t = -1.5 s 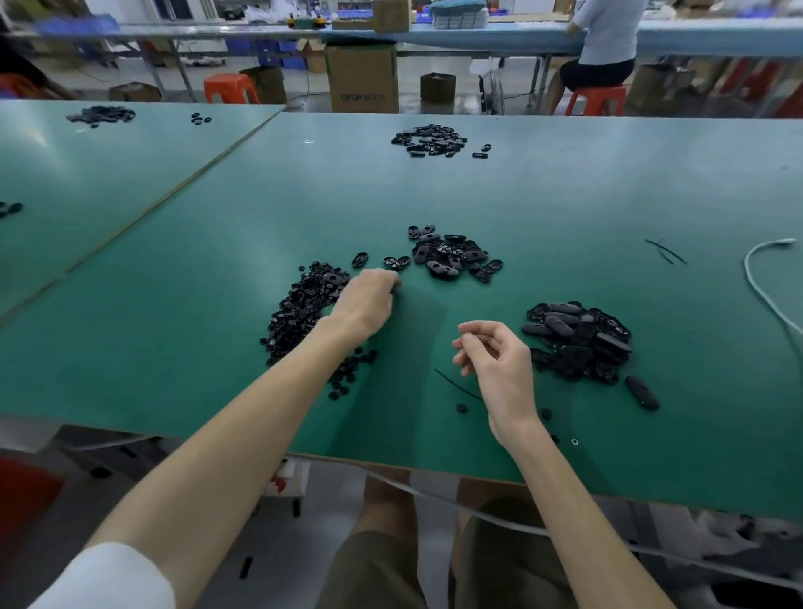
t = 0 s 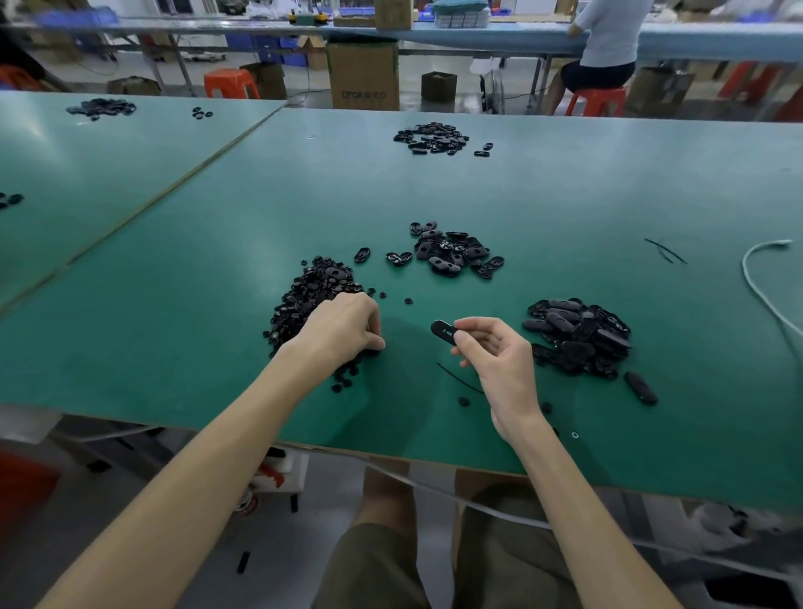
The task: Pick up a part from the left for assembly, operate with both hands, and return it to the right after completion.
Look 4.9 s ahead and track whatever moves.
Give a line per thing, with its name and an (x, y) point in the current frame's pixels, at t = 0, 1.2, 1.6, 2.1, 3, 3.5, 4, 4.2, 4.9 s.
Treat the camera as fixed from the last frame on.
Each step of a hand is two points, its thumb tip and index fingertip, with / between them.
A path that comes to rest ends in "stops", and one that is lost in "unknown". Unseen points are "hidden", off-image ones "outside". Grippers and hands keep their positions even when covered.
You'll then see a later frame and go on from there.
black oval plastic shell: (444, 331) (456, 318) (448, 319) (444, 319) (436, 323) (443, 332) (446, 337) stops
left hand: (380, 343)/(371, 335) (447, 327)/(435, 324) (450, 332)/(432, 332) (450, 332)/(430, 335) (445, 335)/(435, 331) (443, 337)/(444, 335) (447, 343)/(446, 341) (448, 344)/(445, 345) (448, 342)/(444, 349)

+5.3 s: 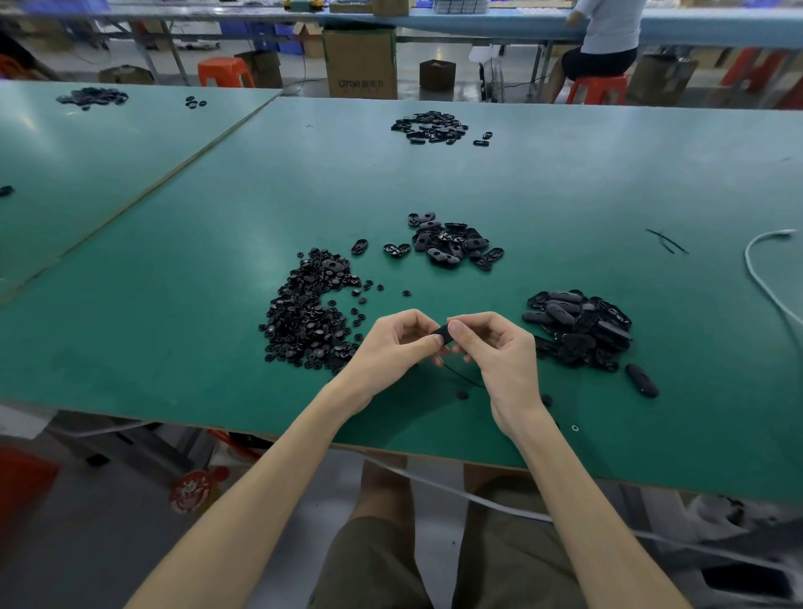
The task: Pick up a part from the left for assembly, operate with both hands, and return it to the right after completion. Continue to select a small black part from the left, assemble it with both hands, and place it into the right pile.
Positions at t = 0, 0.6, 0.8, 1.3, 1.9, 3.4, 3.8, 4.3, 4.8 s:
black oval plastic shell: (443, 334) (439, 334) (442, 333) (443, 320) (566, 296) hidden hidden hidden hidden
black oval plastic shell: hidden hidden hidden hidden hidden (450, 319) (466, 314) (469, 329) (463, 311)
small round black button: hidden hidden hidden hidden hidden hidden (380, 287) (407, 293) (440, 300)
left hand: (440, 339)/(438, 343) (436, 342)/(433, 342) (441, 339)/(435, 342) (437, 324)/(438, 327) (546, 293)/(547, 277) (447, 332)/(452, 311) (359, 287)/(372, 284) (380, 282)/(382, 281) (431, 301)/(436, 299)
right hand: (451, 327)/(453, 326) (448, 329)/(453, 327) (453, 326)/(455, 324) (465, 319)/(457, 313) (470, 332)/(462, 334) (464, 322)/(462, 317) (480, 318)/(476, 316) (477, 318)/(462, 316) (469, 319)/(471, 307)

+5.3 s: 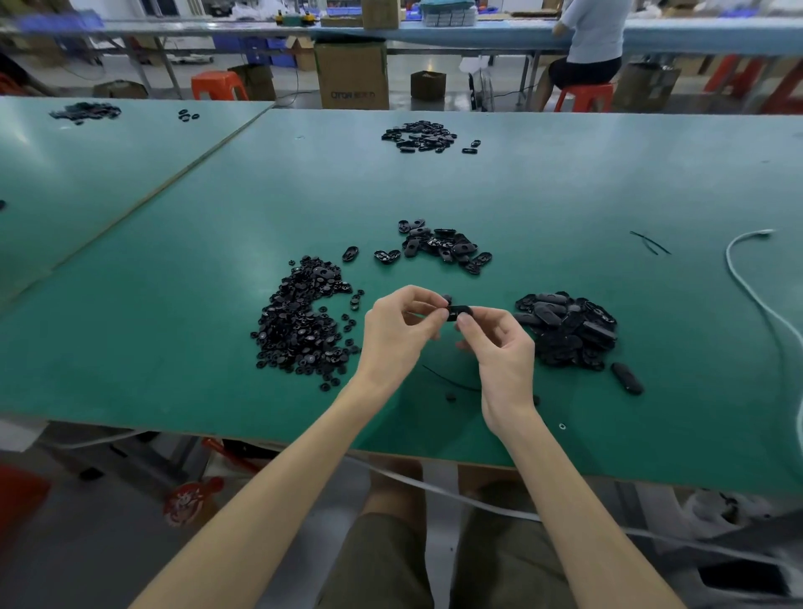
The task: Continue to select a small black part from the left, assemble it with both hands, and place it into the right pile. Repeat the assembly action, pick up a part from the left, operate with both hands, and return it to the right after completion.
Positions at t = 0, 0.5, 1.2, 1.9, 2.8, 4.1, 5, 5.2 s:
black oval plastic shell: (457, 313) (451, 314) (443, 312) (450, 316) (443, 321) hidden hidden hidden
left hand: (442, 314)/(442, 309) (445, 315)/(431, 306) (439, 313)/(439, 302) (446, 324)/(452, 305) (437, 326)/(452, 314) (430, 294)/(434, 281) (436, 323)/(434, 307) (436, 331)/(434, 313)

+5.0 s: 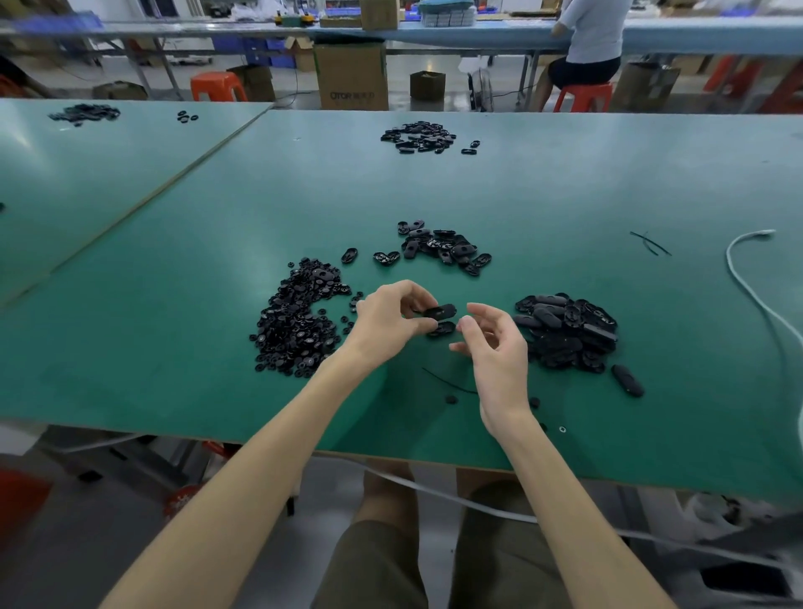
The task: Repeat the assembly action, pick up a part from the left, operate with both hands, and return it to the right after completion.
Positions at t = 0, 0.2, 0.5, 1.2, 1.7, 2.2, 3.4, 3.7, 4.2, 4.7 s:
black oval plastic shell: (438, 313) (442, 320) (435, 327) (455, 330) (456, 330) (453, 326) (447, 333) (449, 335) stops
left hand: (436, 326)/(434, 310) (436, 334)/(434, 316) (438, 345)/(427, 325) (351, 311)/(355, 310) (354, 314)/(346, 318) (417, 313)/(415, 325) (436, 319)/(439, 325) (444, 322)/(443, 326) (442, 324)/(441, 331) (445, 330)/(440, 329)
right hand: (467, 317)/(468, 309) (461, 321)/(456, 315) (447, 326)/(442, 321) (460, 323)/(454, 316) (459, 324)/(453, 317) (457, 323)/(453, 311) (456, 321)/(458, 315) stops

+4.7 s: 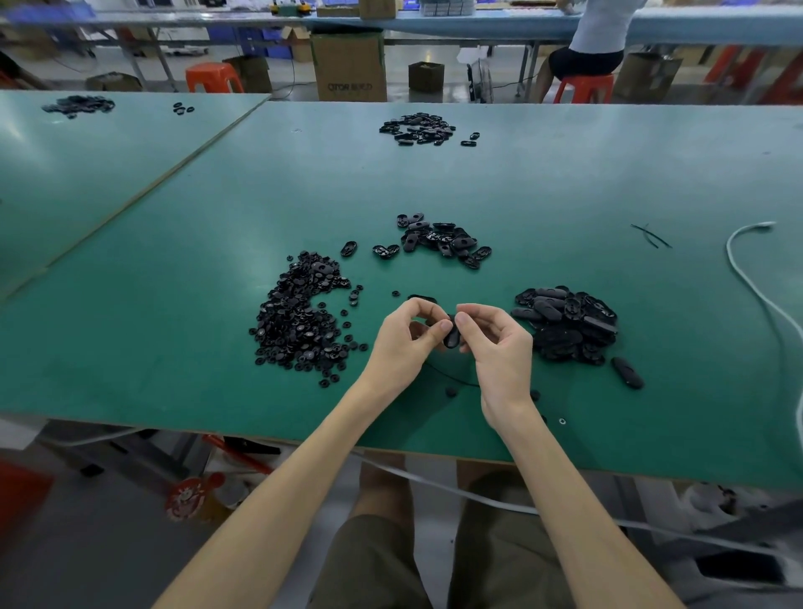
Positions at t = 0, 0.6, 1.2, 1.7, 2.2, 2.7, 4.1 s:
black oval plastic shell: (453, 331) (453, 331) (455, 333) (457, 334) (457, 334) (449, 325) (439, 323)

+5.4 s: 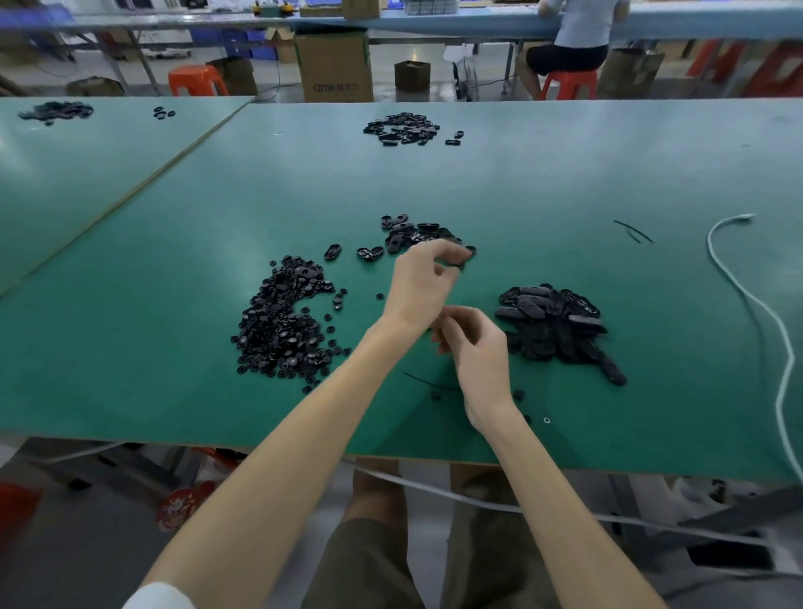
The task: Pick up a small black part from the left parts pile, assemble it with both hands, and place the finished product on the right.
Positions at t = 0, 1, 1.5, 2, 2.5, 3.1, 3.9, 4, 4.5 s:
left hand: (447, 273)/(464, 258) (417, 314)/(416, 317) (328, 310)/(330, 312) (332, 322)/(330, 324) (399, 310)/(396, 315) (401, 321)/(397, 315) (410, 326)/(406, 320) (410, 325)/(405, 319) (403, 325)/(400, 320)
right hand: (448, 319)/(437, 318) (433, 322)/(430, 316) stops

